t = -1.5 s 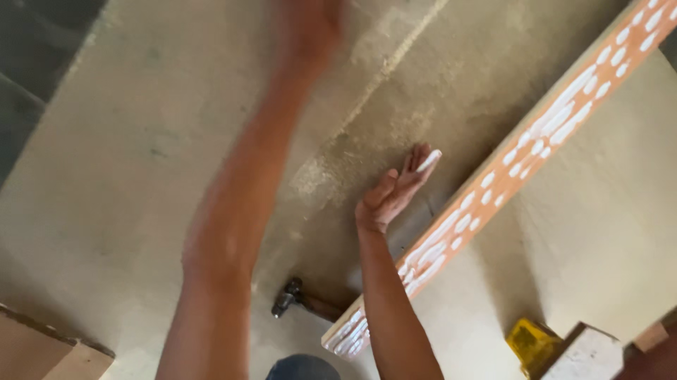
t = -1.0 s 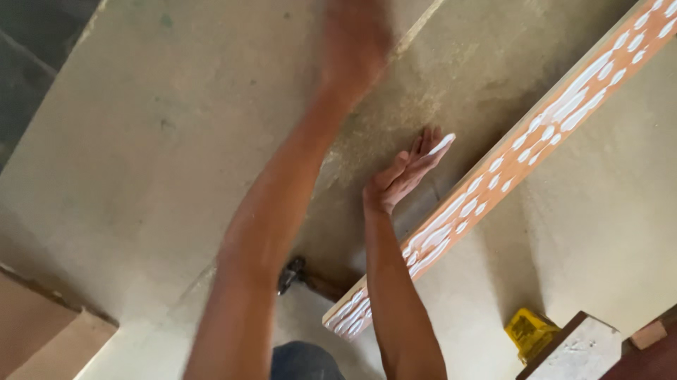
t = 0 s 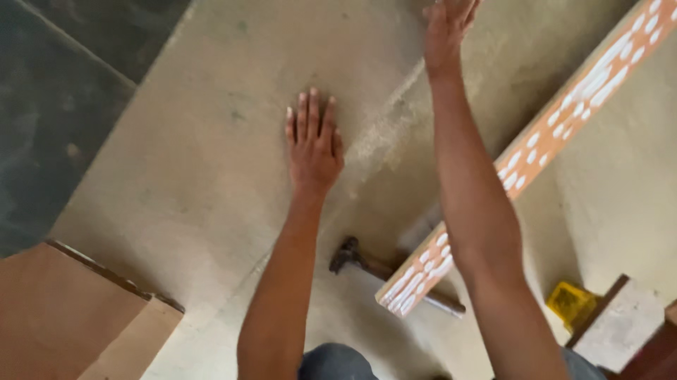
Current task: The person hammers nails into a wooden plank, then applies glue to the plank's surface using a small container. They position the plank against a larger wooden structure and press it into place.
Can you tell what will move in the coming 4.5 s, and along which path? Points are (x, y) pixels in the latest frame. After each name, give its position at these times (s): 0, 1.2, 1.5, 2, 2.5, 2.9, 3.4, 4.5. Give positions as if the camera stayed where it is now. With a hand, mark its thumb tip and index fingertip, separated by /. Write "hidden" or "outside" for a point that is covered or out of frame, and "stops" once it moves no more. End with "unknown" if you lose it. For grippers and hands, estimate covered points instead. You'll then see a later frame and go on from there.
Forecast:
long wooden plank with glue and nails: (566, 116) (566, 116) (566, 116) (566, 116) (566, 116) (566, 116) (566, 116) (483, 158)
left hand: (335, 129)/(330, 98) (333, 130)/(328, 97) (333, 130)/(329, 97) (324, 130)/(316, 97) (319, 130)/(312, 97) (319, 131)/(312, 96) (321, 130)/(313, 95) (437, 286)/(409, 246)
right hand: (436, 8)/outside (393, 91)/(397, 30) (384, 103)/(371, 55) (398, 101)/(386, 90) (368, 95)/(383, 60) (375, 97)/(356, 64) (377, 112)/(362, 89) (476, 286)/(510, 242)

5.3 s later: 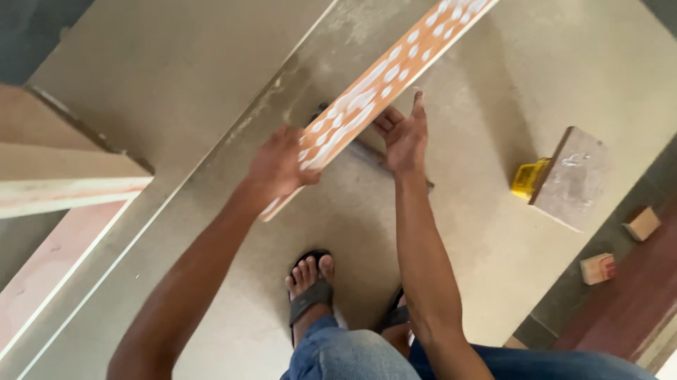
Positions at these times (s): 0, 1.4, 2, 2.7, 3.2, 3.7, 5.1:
long wooden plank with glue and nails: (413, 53) (380, 75) (378, 79) (382, 79) (381, 83) (369, 92) (369, 105)
left hand: (319, 179)/(299, 133) (267, 187)/(255, 151) (266, 188)/(255, 161) (266, 193)/(254, 171) (264, 195)/(254, 166) (263, 196)/(253, 171) (278, 203)/(261, 177)
right hand: (422, 107)/(409, 92) (365, 127)/(380, 69) (372, 160)/(347, 120) (399, 159)/(388, 121) (371, 129)/(369, 76) (381, 159)/(378, 105) (327, 195)/(344, 157)

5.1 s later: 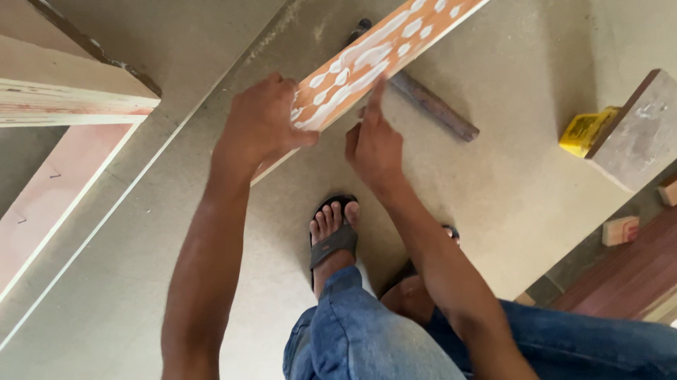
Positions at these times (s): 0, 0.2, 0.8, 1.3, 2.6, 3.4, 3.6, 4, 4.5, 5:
long wooden plank with glue and nails: (418, 23) (430, 45) (422, 32) outside outside outside outside outside outside outside
left hand: (311, 135)/(291, 103) (330, 166)/(315, 137) (271, 167)/(247, 99) (228, 104)/(167, 35) (225, 36)/outside (235, 30)/outside (231, 21)/outside (208, 74)/(171, 108) (207, 72)/(171, 104) (192, 51)/(167, 107)
right hand: (359, 131)/(387, 86) (386, 93)/(450, 71) (416, 52)/outside outside outside outside outside outside outside (418, 114)/(423, 67)

